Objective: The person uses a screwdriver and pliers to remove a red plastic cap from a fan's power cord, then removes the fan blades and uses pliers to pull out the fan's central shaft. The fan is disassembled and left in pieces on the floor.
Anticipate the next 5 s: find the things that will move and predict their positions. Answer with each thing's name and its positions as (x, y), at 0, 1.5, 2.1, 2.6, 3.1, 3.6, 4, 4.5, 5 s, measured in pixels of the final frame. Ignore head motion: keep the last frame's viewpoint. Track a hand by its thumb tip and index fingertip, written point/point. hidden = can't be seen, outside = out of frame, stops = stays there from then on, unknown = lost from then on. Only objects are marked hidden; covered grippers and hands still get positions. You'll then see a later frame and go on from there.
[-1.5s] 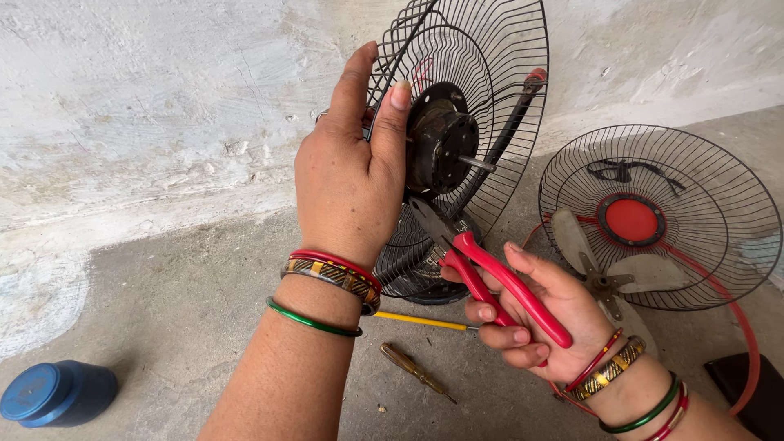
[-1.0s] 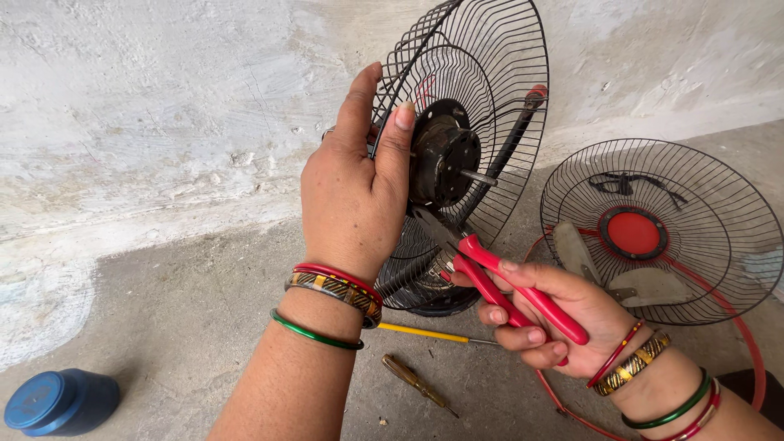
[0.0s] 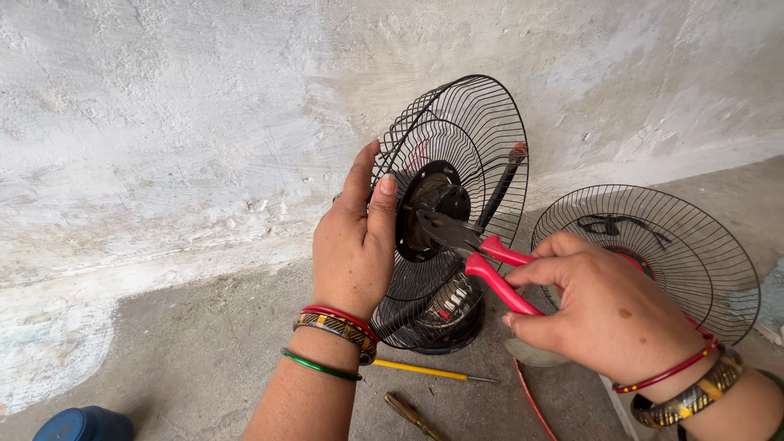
red-handled pliers: (492, 258) (475, 249) (469, 261) (468, 248) (466, 243) (467, 232) (479, 232) (475, 220) (474, 219)
left hand: (392, 178)/(373, 142) (390, 174)/(370, 140) (400, 175)/(356, 136) (441, 268)/(445, 282) (470, 270)/(468, 258) (464, 252)/(472, 246) (463, 239)/(455, 231) (381, 189)/(354, 159) (388, 189)/(354, 155)
right hand: (500, 322)/(509, 278) (506, 309)/(509, 269) (493, 314)/(521, 249) (489, 247)/(491, 224) (500, 220)/(481, 208) (523, 340)/(496, 192) (532, 288)/(482, 202) (527, 264)/(488, 200) (525, 246)/(480, 200)

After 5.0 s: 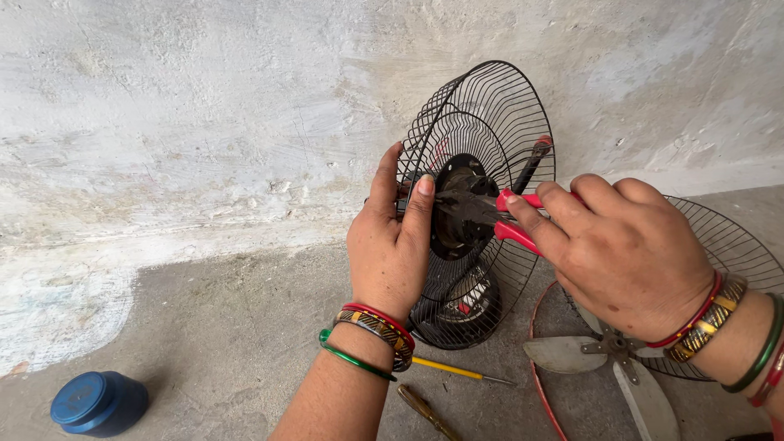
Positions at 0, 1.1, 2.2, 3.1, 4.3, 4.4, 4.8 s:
red-handled pliers: (508, 218) (495, 207) (510, 209) (592, 334) (621, 276) (642, 281) (697, 267)
black table fan with rear wire guard: (459, 208) (461, 208) (460, 205) (467, 210) (466, 244) (472, 247) (491, 245)
left hand: (427, 179)/(393, 142) (434, 181)/(396, 144) (428, 182)/(391, 151) (419, 193)/(404, 178) (439, 254)/(407, 193) (472, 294)/(423, 203) (498, 308)/(442, 190)
right hand: (559, 250)/(518, 199) (537, 233)/(497, 193) (552, 230)/(507, 190) (582, 372)/(599, 303) (586, 288)/(613, 242) (606, 288)/(637, 242) (674, 257)/(676, 217)

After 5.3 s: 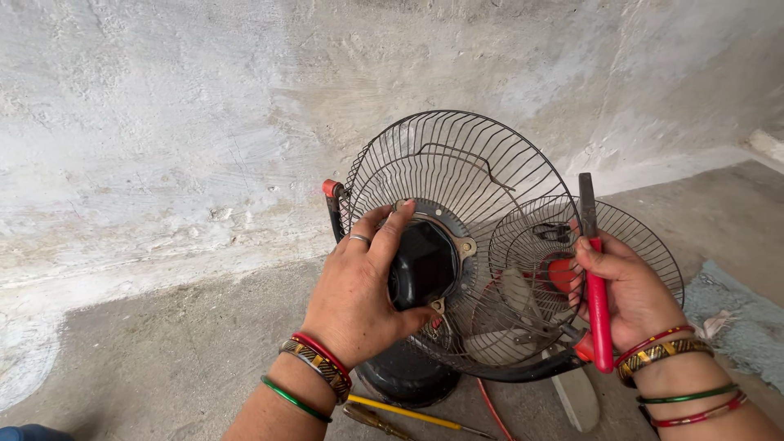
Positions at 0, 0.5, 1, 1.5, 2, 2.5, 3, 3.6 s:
red-handled pliers: (595, 267) (591, 218) (582, 210) (568, 283) (553, 283) (544, 232) (577, 276) (443, 372)
black table fan with rear wire guard: (435, 255) (440, 251) (435, 256) (435, 262) (424, 261) (446, 244) (442, 249) (445, 243)
left hand: (431, 319)/(405, 201) (456, 333)/(431, 219) (464, 332)/(435, 222) (462, 343)/(440, 229) (315, 226)/(286, 184) (294, 232)/(315, 225) (300, 230)/(328, 246) (285, 240)/(318, 230)
right hand: (583, 247)/(577, 238) (573, 206)/(574, 188) (565, 196)/(573, 181) (551, 261)/(560, 247) (533, 262)/(542, 259) (518, 208)/(531, 214) (549, 268)/(570, 249) (448, 396)/(438, 349)

